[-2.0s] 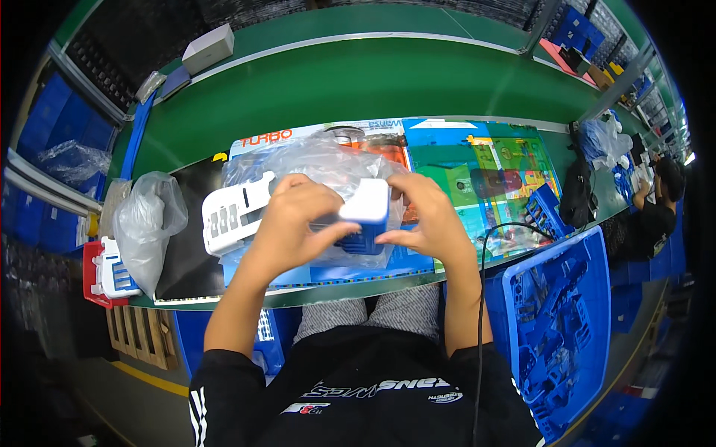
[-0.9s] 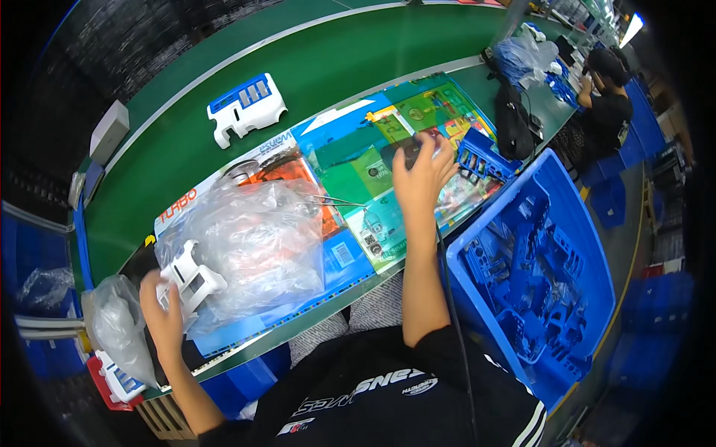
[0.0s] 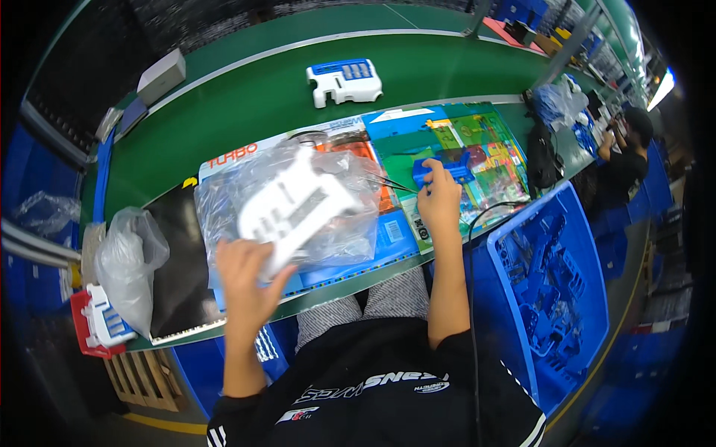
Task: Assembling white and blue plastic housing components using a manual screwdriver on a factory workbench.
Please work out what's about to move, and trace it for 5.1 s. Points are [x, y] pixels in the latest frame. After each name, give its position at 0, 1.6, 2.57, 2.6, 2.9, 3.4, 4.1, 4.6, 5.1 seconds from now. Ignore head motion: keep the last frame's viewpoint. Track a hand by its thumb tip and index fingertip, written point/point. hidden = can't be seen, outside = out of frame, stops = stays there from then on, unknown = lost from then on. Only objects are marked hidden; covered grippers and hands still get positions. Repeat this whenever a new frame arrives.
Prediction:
white plastic housing: [293, 212] [314, 219] [329, 210] [328, 210] [331, 212] [334, 215] [330, 205] [330, 205] [335, 238]
blue slotted panel: [443, 172] [346, 223] [328, 230] [328, 230] [329, 232] [336, 232] [332, 228] [328, 231] [311, 248]
left hand: [288, 271]/[271, 252] [343, 242]/[339, 236] [306, 245]/[295, 228] [310, 248]/[296, 229] [315, 248]/[294, 226] [303, 249]/[286, 228] [320, 231]/[307, 208] [313, 230]/[296, 196] [320, 213]/[324, 171]
right hand: [428, 190]/[426, 168] [355, 250]/[324, 199] [325, 260]/[289, 229] [325, 260]/[289, 228] [321, 260]/[291, 222] [376, 252]/[375, 212] [332, 254]/[320, 207] [331, 251]/[320, 206] [334, 238]/[331, 203]

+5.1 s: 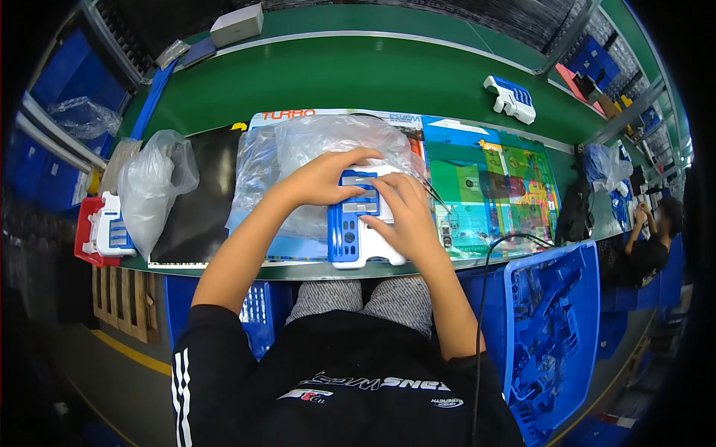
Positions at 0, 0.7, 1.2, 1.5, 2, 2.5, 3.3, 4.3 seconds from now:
white plastic housing: [373, 218] [370, 217] [370, 217] [358, 168] [363, 188] [374, 174] [373, 172] [384, 164]
blue slotted panel: [349, 218] [348, 217] [346, 217] [352, 204] [378, 214] [389, 204] [388, 198] [393, 195]
metal tweezers: [437, 198] [437, 198] [437, 198] [437, 198] [437, 198] [429, 180] [422, 144] [424, 150]
left hand: [364, 191]/[381, 153] [360, 206]/[374, 196] [362, 202]/[374, 180] [340, 189]/[295, 156] [352, 241]/[340, 214] [388, 198]/[393, 167] [397, 189]/[391, 164] [400, 191]/[393, 175]
right hand: [370, 218]/[378, 184] [365, 217]/[370, 162] [370, 208]/[365, 140] [439, 212]/[408, 169] [421, 179]/[396, 182] [422, 179]/[432, 176] [439, 125]/[414, 125] [457, 138]/[431, 158]

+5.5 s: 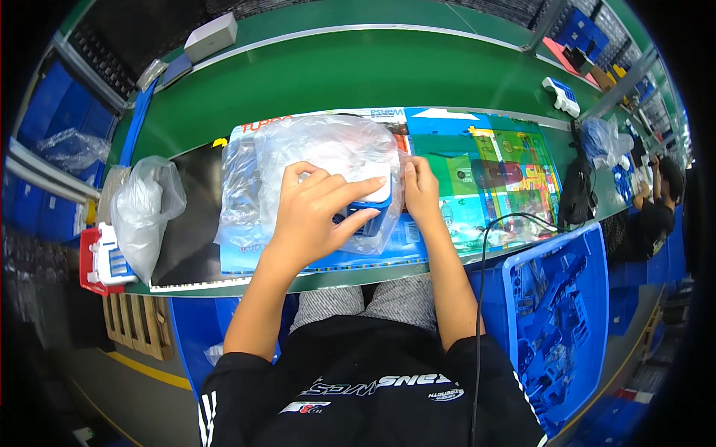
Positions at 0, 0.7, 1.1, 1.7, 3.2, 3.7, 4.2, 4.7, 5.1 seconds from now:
white plastic housing: [352, 188] [353, 183] [353, 181] [350, 180] [416, 74] stops
blue slotted panel: [367, 215] [366, 215] [366, 215] [363, 214] [355, 79] stops
metal tweezers: [408, 165] [398, 174] [403, 180] [422, 181] [453, 195] [463, 189] [458, 186] [462, 182] [452, 188]
clear plastic bag: hidden hidden hidden hidden [232, 354] [235, 350] [239, 356] [204, 344] [253, 252]
white plastic housing: hidden hidden hidden hidden hidden [235, 347] [241, 352] [211, 338] [268, 237]
white plastic housing: hidden hidden hidden hidden hidden [236, 355] [239, 363] [198, 353] [249, 259]
right hand: [409, 163]/[403, 164] [395, 180]/[390, 173] [372, 209]/[392, 177] [408, 185]/[410, 181] [441, 194]/[441, 197] [450, 186]/[450, 188] [446, 187]/[447, 192] [455, 187]/[463, 170] [312, 279]/[310, 225]

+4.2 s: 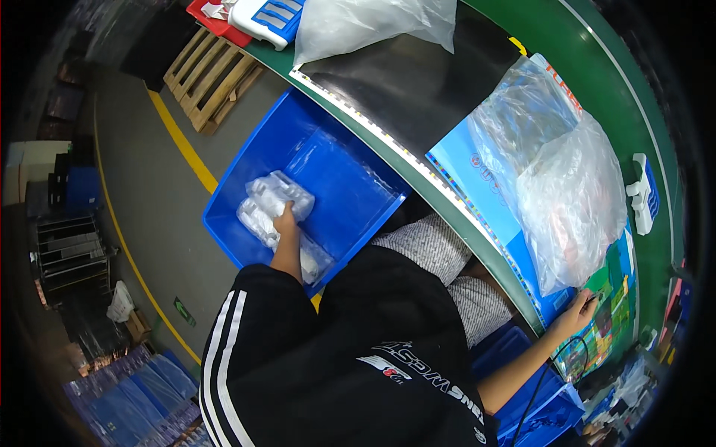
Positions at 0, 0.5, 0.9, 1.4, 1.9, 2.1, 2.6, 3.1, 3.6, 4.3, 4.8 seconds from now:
clear plastic bag: [282, 197] [279, 172] [531, 213] [541, 255] [567, 257] [575, 245] [579, 239] [534, 139] [504, 101] [487, 97] [487, 97]
white plastic housing: [286, 193] [293, 171] [544, 211] [534, 270] [522, 236] [527, 214] [562, 226] [594, 257] [597, 278] [621, 296] [636, 276]
white plastic housing: [275, 201] [262, 174] [516, 208] [518, 264] [501, 223] [510, 196] [565, 243] [600, 277] [604, 309] [623, 275] [631, 246]
left hand: [289, 201]/[283, 213] [251, 210]/[270, 168] [436, 254]/[461, 159] [493, 234]/[503, 202] [485, 189]/[512, 176] [513, 182]/[519, 157] [573, 200]/[565, 158] [511, 57]/[493, 56] [517, 127]/[533, 96] [560, 336]/[622, 263] [582, 281]/[646, 195]
right hand: [587, 290]/[582, 292] [592, 300]/[603, 297] [540, 293]/[576, 252] [567, 286]/[579, 266] [609, 308]/[607, 297] [580, 333]/[570, 329] [568, 261]/[594, 224] [601, 289]/[611, 265] [604, 321]/[607, 287] [601, 319]/[629, 299] [621, 317]/[631, 295]

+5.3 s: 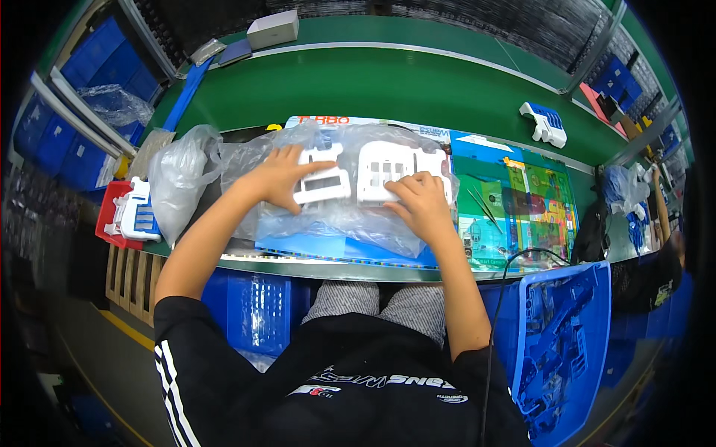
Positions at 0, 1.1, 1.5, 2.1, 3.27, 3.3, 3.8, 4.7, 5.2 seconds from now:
white plastic housing: [403, 173] [406, 181] [406, 181] [406, 181] [421, 199] [423, 203] [414, 214] stops
blue slotted panel: hidden [561, 312] [567, 302] [496, 238] [476, 247] [477, 247] [460, 247] [418, 227] [413, 228]
left hand: [293, 207]/[334, 163] [541, 325]/[546, 330] [541, 324]/[541, 324] [482, 274]/[476, 265] [402, 229]/[411, 208] [403, 236]/[413, 215] [381, 228]/[369, 202] [394, 239]/[378, 204] [372, 229]/[365, 204]
right hand: [391, 208]/[390, 187] [409, 252]/[415, 243] [409, 254]/[413, 245] [484, 271]/[486, 242] [505, 247]/[480, 219] [506, 248]/[480, 219] [442, 263]/[474, 223] [401, 249]/[407, 201] [431, 261]/[452, 223]

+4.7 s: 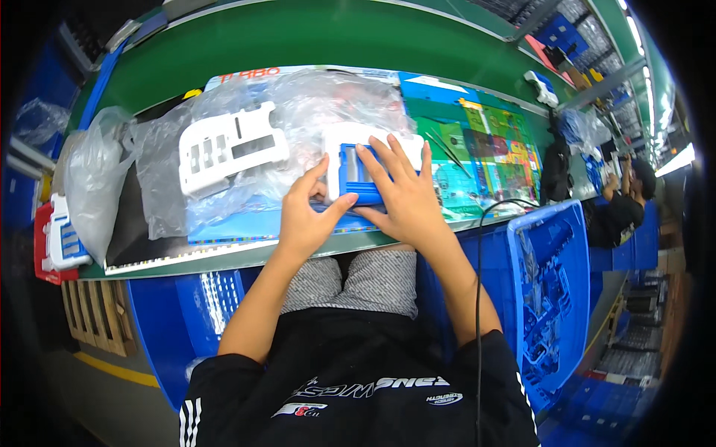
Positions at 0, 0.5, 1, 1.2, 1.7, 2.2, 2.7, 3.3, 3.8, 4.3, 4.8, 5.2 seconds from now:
white plastic housing: [373, 162] [368, 166] [370, 159] [365, 152] [369, 154] [357, 187] [358, 190] [361, 189] [359, 191] [372, 145] [358, 131] [378, 124]
blue slotted panel: [378, 181] [369, 183] [374, 178] [360, 180] [358, 178] [333, 186] [335, 189] [338, 189] [336, 193] [337, 173] [371, 173] [394, 165]
left hand: [350, 199]/[323, 162] [322, 192]/[308, 164] [326, 197]/[307, 171] [348, 175]/[339, 146] [347, 159]/[339, 134] [362, 155]/[369, 133] [356, 174]/[368, 158] [357, 172]/[368, 159] [357, 173]/[367, 158] [333, 147]/[307, 107] [342, 202]/[317, 161] [392, 156]/[403, 126]
right hand: [360, 210]/[361, 151] [397, 219]/[414, 172] [394, 210]/[420, 148] [355, 205]/[364, 143] [346, 203]/[353, 145] [366, 188]/[373, 160] [354, 189]/[369, 124] [356, 186]/[372, 125] [358, 191]/[355, 113] [471, 206]/[448, 159] [399, 122]/[394, 108] [431, 135]/[446, 126]

